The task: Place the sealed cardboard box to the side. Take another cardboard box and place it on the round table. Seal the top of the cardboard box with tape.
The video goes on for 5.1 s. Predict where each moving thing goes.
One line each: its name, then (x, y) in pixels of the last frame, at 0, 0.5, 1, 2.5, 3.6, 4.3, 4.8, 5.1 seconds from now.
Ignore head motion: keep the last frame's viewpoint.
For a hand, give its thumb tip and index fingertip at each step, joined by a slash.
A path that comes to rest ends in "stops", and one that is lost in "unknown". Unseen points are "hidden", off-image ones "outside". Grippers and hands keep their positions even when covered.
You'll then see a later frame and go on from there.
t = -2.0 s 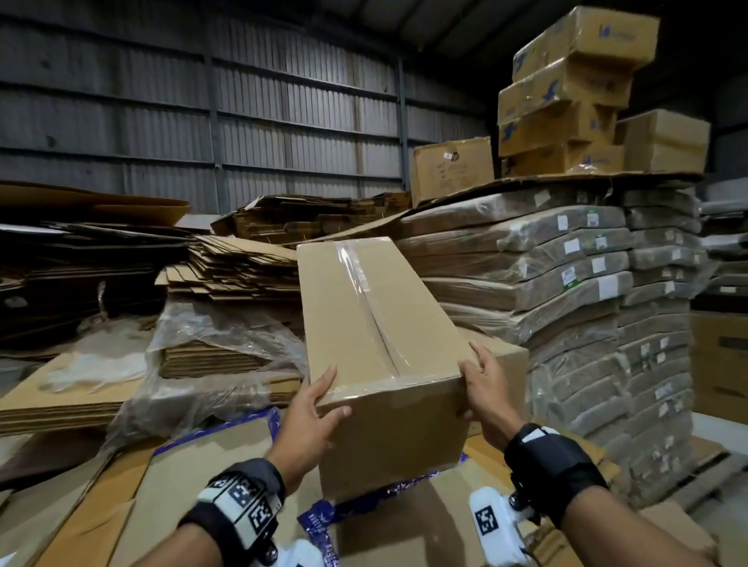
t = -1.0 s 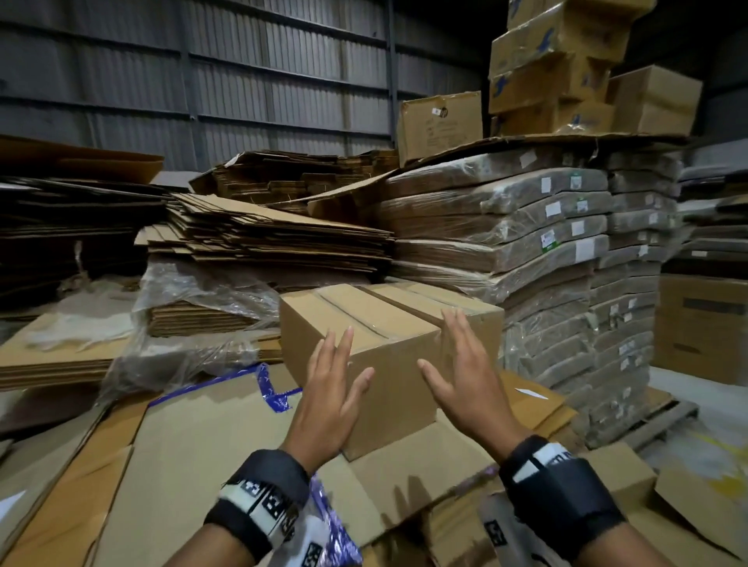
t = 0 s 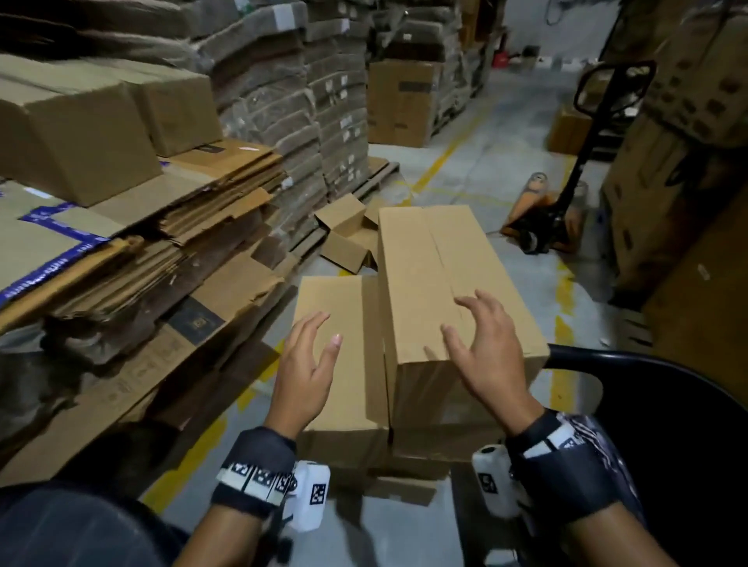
long brown cardboard box: (450, 306) (461, 307) (385, 321) outside outside outside outside outside
left hand: (336, 336)/(331, 316) (389, 320)/(399, 326) (319, 381)/(317, 364) unknown
right hand: (445, 328)/(455, 303) (517, 327)/(509, 337) (466, 362)/(455, 355) outside outside outside outside outside

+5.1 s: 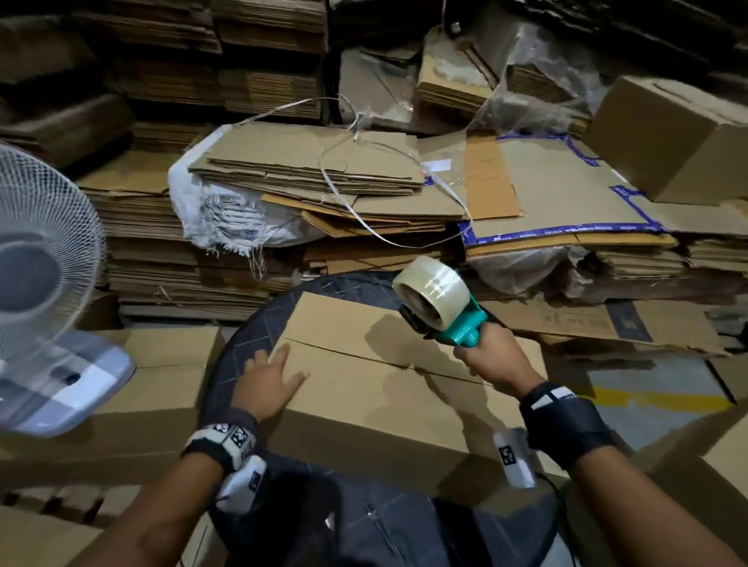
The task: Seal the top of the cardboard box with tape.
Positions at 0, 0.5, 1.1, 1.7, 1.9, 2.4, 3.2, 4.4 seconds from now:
teal tape dispenser with clear tape roll: (442, 307) (356, 288) (333, 289) (336, 301) (343, 304) (385, 318) (386, 311) (311, 323)
left hand: (304, 370)/(286, 345) (292, 312)/(295, 302) (304, 318)/(329, 321) (289, 342)/(300, 323) (286, 340)/(306, 339) (340, 362)/(346, 360) (287, 339)/(286, 349) (277, 362)/(261, 337)
right hand: (455, 351)/(460, 341) (364, 339)/(367, 333) (343, 339)/(342, 336) (353, 353)/(353, 353) (359, 359)/(361, 358) (407, 369)/(405, 369) (409, 361)/(411, 361) (337, 352)/(337, 345)

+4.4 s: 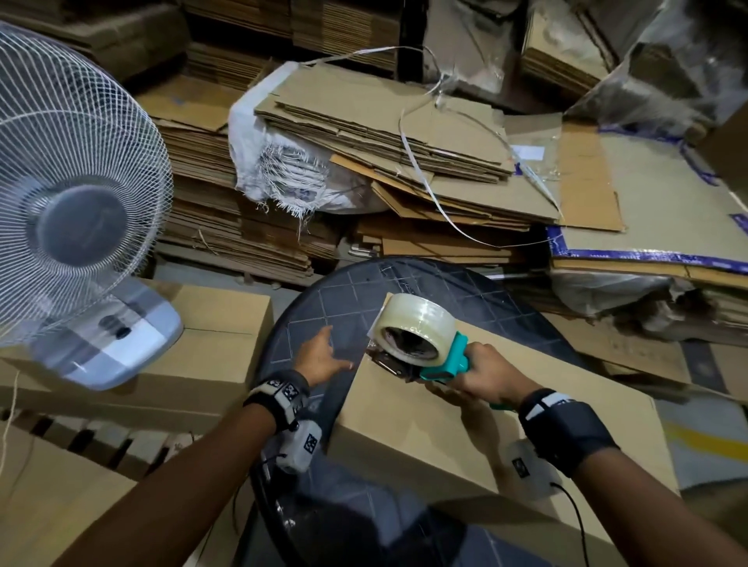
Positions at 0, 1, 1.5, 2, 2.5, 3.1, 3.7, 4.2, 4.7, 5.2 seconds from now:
long brown cardboard box: (491, 427) (491, 427) (499, 430) (490, 429) (486, 428) (486, 428) (415, 390) (424, 395) (411, 384) (424, 364)
teal tape dispenser with clear tape roll: (418, 343) (421, 346) (483, 373) (546, 396) (569, 409) (656, 443) (560, 400) (635, 422) (641, 426) (635, 473)
left hand: (351, 364)/(333, 329) (363, 371)/(366, 353) (399, 376)/(387, 331) (431, 405)/(405, 350) (482, 432)/(443, 371) (524, 466)/(486, 396) (543, 460)/(495, 389) (548, 457)/(512, 388) (594, 479)/(569, 412) (569, 459)/(553, 396)
right hand: (440, 379)/(442, 372) (437, 382)/(438, 372) (506, 411)/(508, 405) (573, 436)/(573, 428) (598, 448)/(595, 436) (675, 490)/(679, 482) (588, 446)/(586, 439) (680, 476)/(680, 473) (669, 473)/(684, 473) (686, 506)/(687, 501)

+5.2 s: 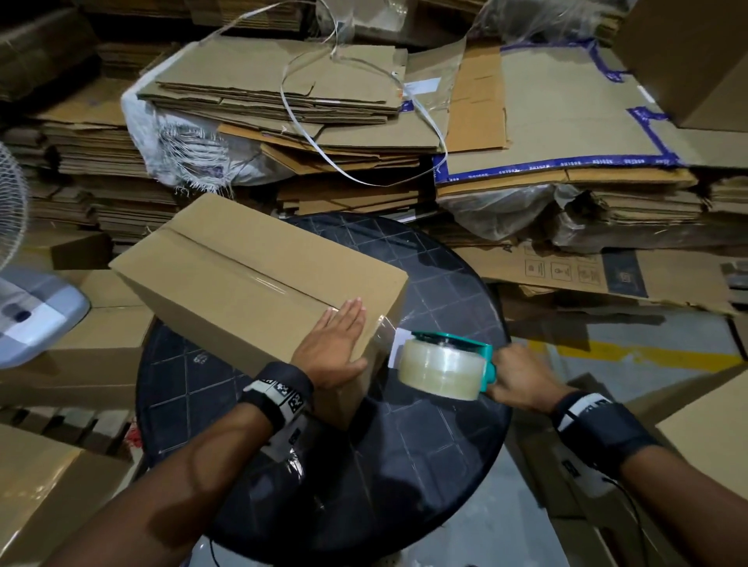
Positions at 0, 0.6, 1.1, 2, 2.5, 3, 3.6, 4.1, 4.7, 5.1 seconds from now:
long brown cardboard box: (263, 298) (261, 298) (268, 298) (245, 296) (235, 295) (232, 301) (231, 299) (235, 300) (244, 308) (244, 308)
teal tape dispenser with clear tape roll: (444, 365) (419, 326) (473, 377) stops
left hand: (364, 357)/(365, 305) (365, 359)/(366, 306) (367, 358)/(365, 307) (383, 338)/(369, 304) (333, 329)/(344, 300) (336, 336)/(344, 302) (333, 345)/(339, 302) (339, 342)/(340, 300) (368, 347)/(367, 303) (295, 328)/(301, 291)
right hand: (476, 384)/(488, 382) (452, 369)/(457, 365) (479, 424)/(485, 432) (445, 345)/(437, 355) (391, 298)/(382, 317) (392, 307)/(387, 326) (377, 309)/(382, 335) (375, 319)/(370, 333) (380, 308)/(374, 332) (386, 314)/(385, 329)

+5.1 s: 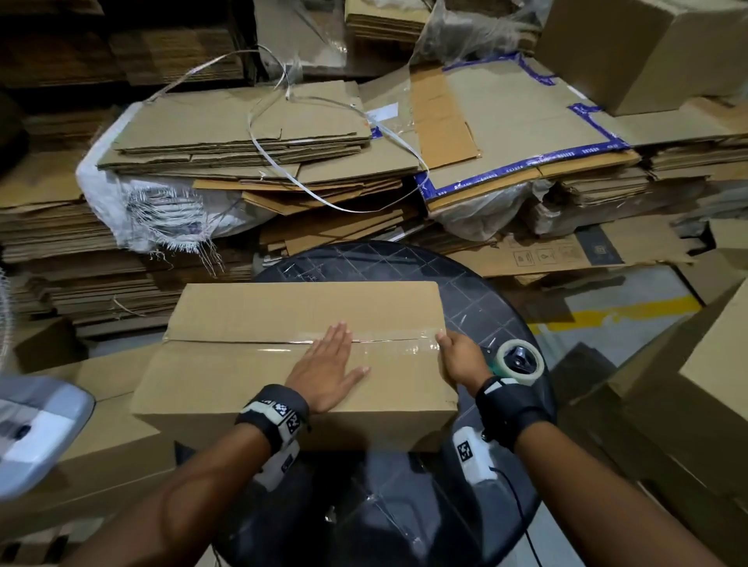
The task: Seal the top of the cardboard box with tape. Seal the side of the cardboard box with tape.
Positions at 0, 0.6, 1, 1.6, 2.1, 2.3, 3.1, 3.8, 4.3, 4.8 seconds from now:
long brown cardboard box: (302, 360) (290, 361) (297, 362) (307, 360) (306, 359) (307, 359) (295, 364) (307, 338) (319, 335) (332, 317)
left hand: (368, 366)/(351, 329) (319, 371)/(313, 331) (265, 367)/(265, 331) (198, 361)/(183, 327) (193, 359)/(183, 329) (200, 358)/(181, 327) (191, 349)/(173, 324) (214, 382)/(204, 367) (184, 333)/(184, 310) (271, 383)/(266, 328)
right hand: (440, 331)/(438, 346) (396, 342)/(424, 326) (353, 352)/(382, 330) (279, 369)/(305, 337) (223, 367)/(252, 338) (302, 349)/(333, 323) (393, 334)/(408, 323) (342, 343)/(332, 330) (288, 379)/(334, 347) (328, 351)/(341, 337)

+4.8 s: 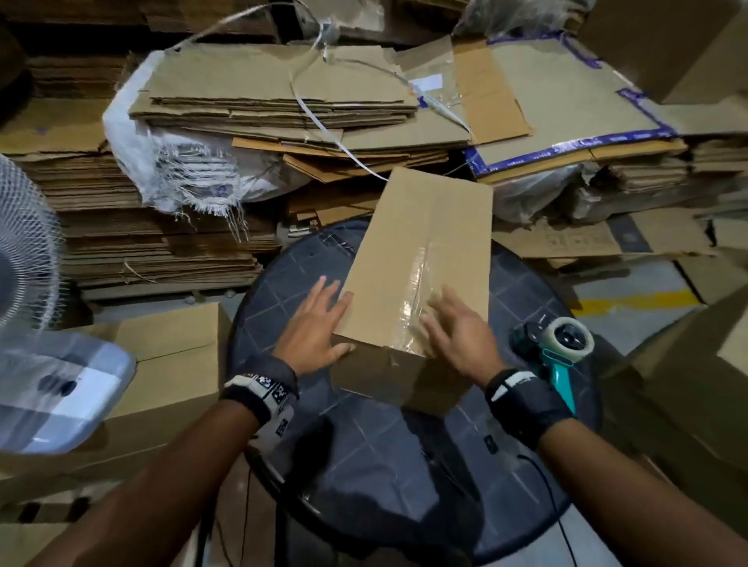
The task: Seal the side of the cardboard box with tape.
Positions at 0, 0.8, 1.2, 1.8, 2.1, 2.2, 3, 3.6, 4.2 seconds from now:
long brown cardboard box: (421, 281) (427, 283) (407, 280) (429, 277) (420, 275) (419, 275) (406, 274) (406, 282) (406, 282)
teal tape dispenser with clear tape roll: (556, 351) (556, 351) (556, 351) (556, 351) (559, 350) (558, 351) (577, 286) (476, 270) (396, 276)
left hand: (354, 344)/(347, 290) (374, 355)/(362, 293) (377, 360)/(355, 299) (525, 330)/(493, 289) (538, 327)/(501, 291) (532, 327)/(500, 292) (492, 342)/(477, 295) (417, 276)/(434, 277) (339, 314)/(342, 306)
right hand: (423, 314)/(428, 302) (401, 370)/(408, 317) (416, 358)/(449, 303) (523, 365)/(544, 332) (552, 379)/(561, 391) (557, 371)/(557, 393) (548, 328)/(555, 322) (474, 321)/(481, 322) (413, 325)/(417, 325)

